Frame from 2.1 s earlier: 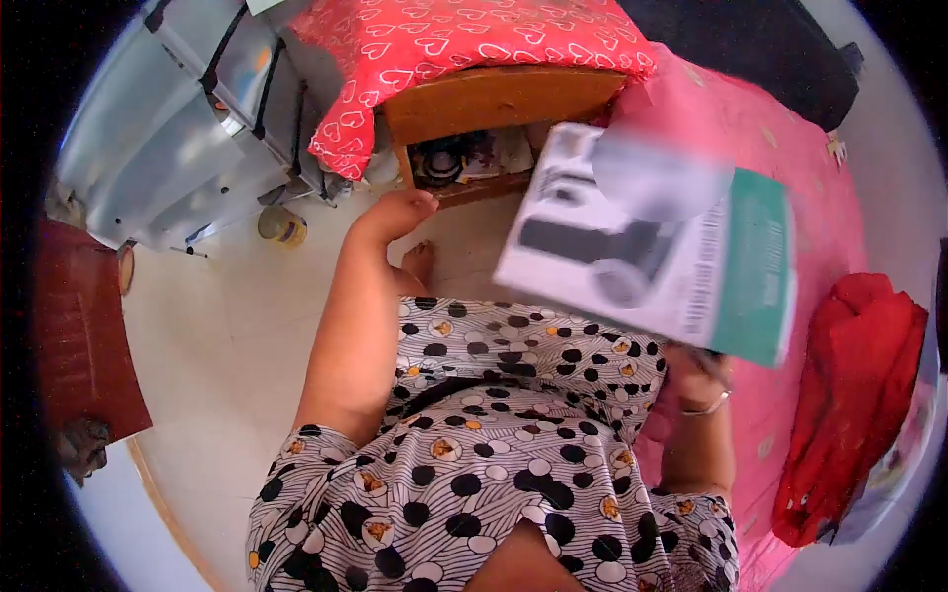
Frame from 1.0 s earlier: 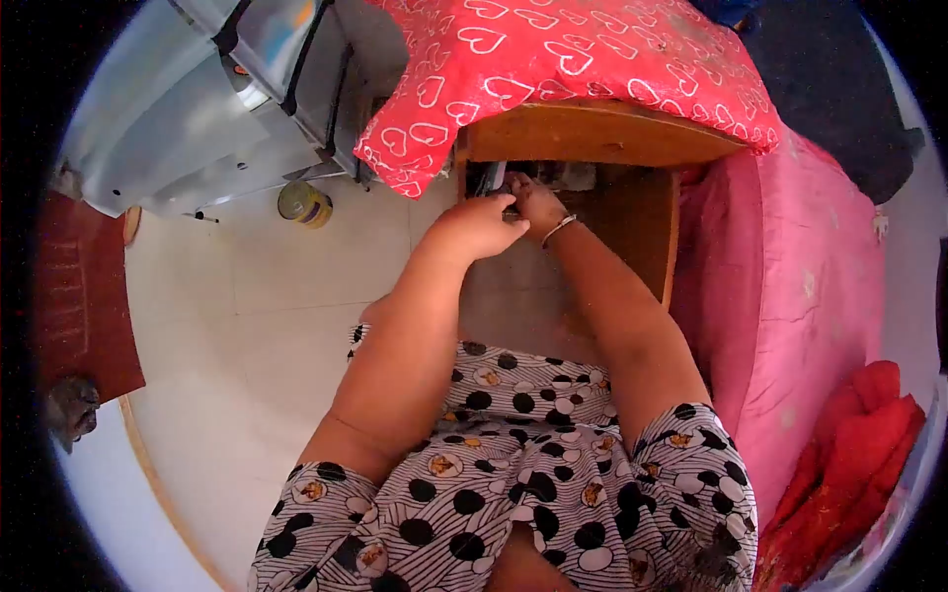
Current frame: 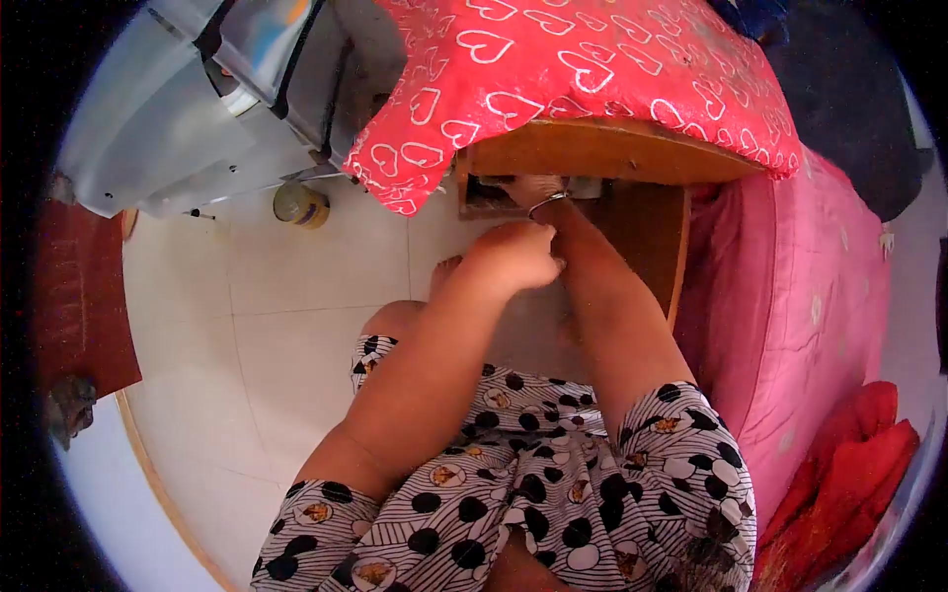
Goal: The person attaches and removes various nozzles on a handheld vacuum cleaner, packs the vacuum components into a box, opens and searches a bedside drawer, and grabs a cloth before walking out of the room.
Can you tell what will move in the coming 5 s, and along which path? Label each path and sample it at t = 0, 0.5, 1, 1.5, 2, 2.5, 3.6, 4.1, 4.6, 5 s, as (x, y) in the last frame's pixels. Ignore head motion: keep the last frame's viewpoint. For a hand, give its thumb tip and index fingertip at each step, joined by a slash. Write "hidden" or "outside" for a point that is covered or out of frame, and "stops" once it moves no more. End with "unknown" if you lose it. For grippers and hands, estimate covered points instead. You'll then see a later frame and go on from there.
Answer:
wooden cabinet door: (649, 246) (649, 246) (649, 246) (649, 246) (632, 272) (600, 199) (573, 205) (573, 205) (573, 205) hidden
left hand: (554, 265)/(544, 237) (572, 269)/(562, 235) (563, 252)/(555, 217) (551, 247)/(539, 222) (584, 260)/(561, 251) (582, 238)/(562, 234) (506, 324)/(499, 312) (498, 363)/(486, 343) (475, 306)/(458, 299) (486, 290)/(468, 302)
right hand: (500, 181)/(505, 159) (478, 185)/(493, 157) (521, 197)/(553, 182) (555, 316)/(562, 273) (621, 321)/(637, 324) (513, 266)/(541, 230) (743, 390)/(776, 371) (743, 388)/(773, 368) (730, 401)/(773, 374) (731, 410)/(765, 377)

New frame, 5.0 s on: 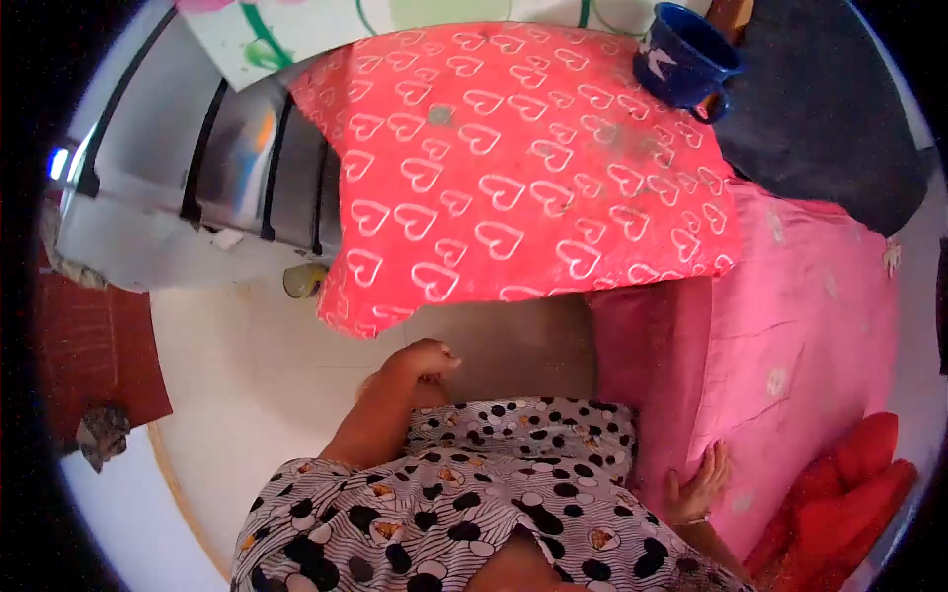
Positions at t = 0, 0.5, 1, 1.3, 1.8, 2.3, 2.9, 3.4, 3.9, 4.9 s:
left hand: (459, 364)/(446, 372) (434, 407)/(433, 402) (289, 470)/(289, 444) (249, 515)/(250, 495) (177, 458)/(179, 415) (169, 421)/(181, 394) unknown
right hand: (676, 473)/(711, 446) (673, 461)/(711, 433) (450, 155)/(458, 143) (431, 117)/(442, 109) (207, 337)/(227, 321) (187, 321)/(221, 292) (669, 160)/(702, 146) (695, 248)/(730, 231) (555, 267)/(638, 214) (190, 274)/(254, 260)

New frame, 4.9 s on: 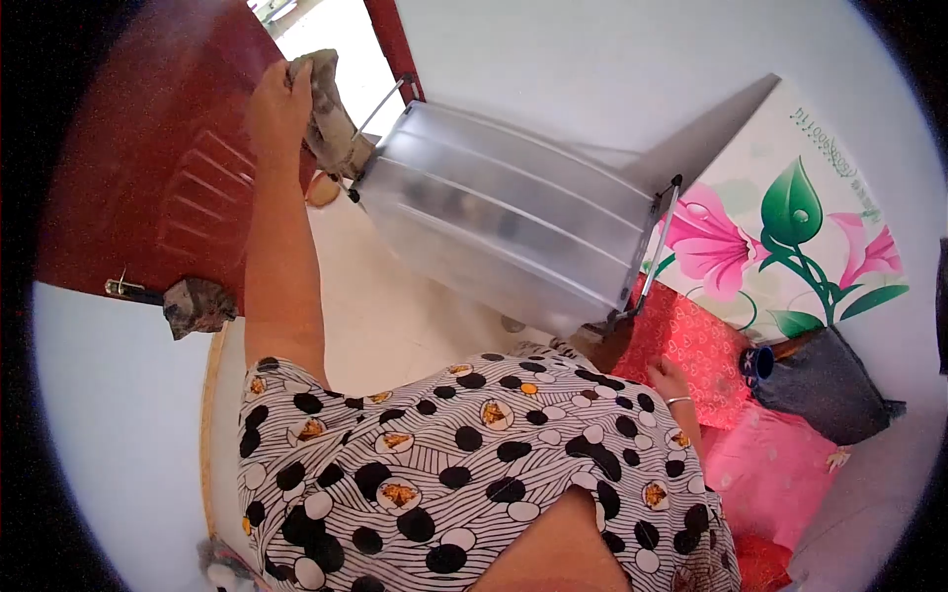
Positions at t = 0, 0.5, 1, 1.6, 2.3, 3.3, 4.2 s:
khaki cloth: (329, 118) (309, 56) (372, 146) (428, 192) (465, 141) (557, 141) (590, 121)
right hand: (647, 368)/(651, 362) (610, 339)/(609, 328) (483, 273)/(475, 255) (371, 190)/(361, 184) (364, 116)/(365, 108) (491, 47)/(497, 46) (550, 37)/(561, 49)

